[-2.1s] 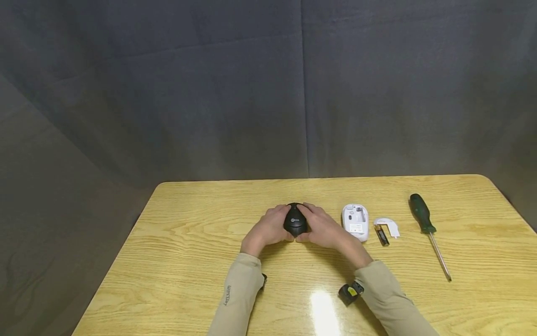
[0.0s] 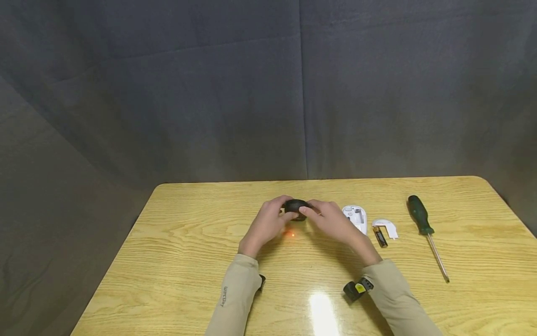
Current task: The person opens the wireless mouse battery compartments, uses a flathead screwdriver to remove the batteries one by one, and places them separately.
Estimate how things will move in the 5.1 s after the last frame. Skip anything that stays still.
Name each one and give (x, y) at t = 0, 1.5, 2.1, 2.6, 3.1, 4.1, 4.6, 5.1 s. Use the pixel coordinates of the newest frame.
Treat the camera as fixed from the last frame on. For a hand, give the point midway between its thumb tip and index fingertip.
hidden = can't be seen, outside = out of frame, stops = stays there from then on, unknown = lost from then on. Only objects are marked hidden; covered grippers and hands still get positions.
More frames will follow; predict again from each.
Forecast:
right hand: (300, 207) (305, 196) stops

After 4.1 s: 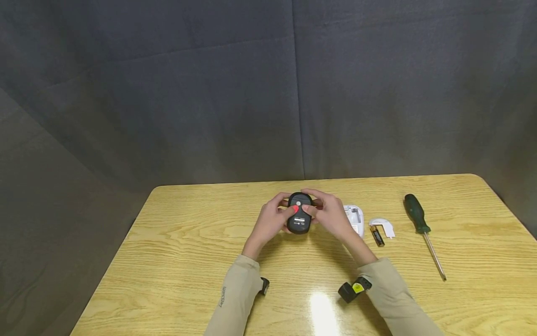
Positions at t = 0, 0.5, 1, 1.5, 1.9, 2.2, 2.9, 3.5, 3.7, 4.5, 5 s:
black battery cover: (301, 197) (301, 198) (302, 198) (303, 200) (302, 199) (301, 198) (306, 195) (317, 188) (318, 188) (317, 195) (317, 200)
right hand: (302, 197) (303, 198) (302, 198) (304, 199) (302, 198) (301, 200) (305, 195) (313, 189) (315, 189) (315, 191) (314, 194)

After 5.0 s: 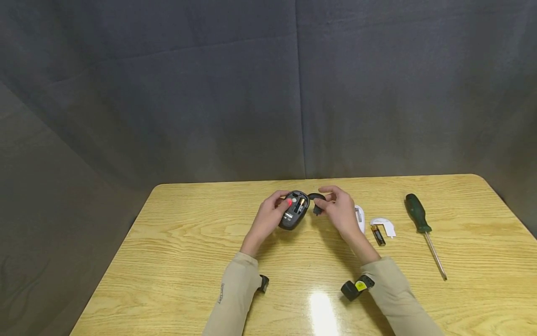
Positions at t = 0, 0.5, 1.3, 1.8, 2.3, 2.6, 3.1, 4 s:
black battery cover: (318, 199) (317, 202) (316, 207) (312, 219) (314, 218) stops
right hand: (315, 193) (314, 198) (312, 205) (309, 216) (312, 216) (313, 218) (312, 219) (326, 195)

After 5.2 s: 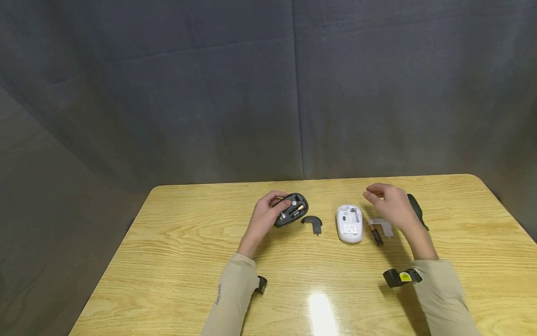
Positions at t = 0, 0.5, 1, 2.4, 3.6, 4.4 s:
green-handled screwdriver: (421, 223) (421, 223) (421, 223) (424, 222) (429, 186) hidden

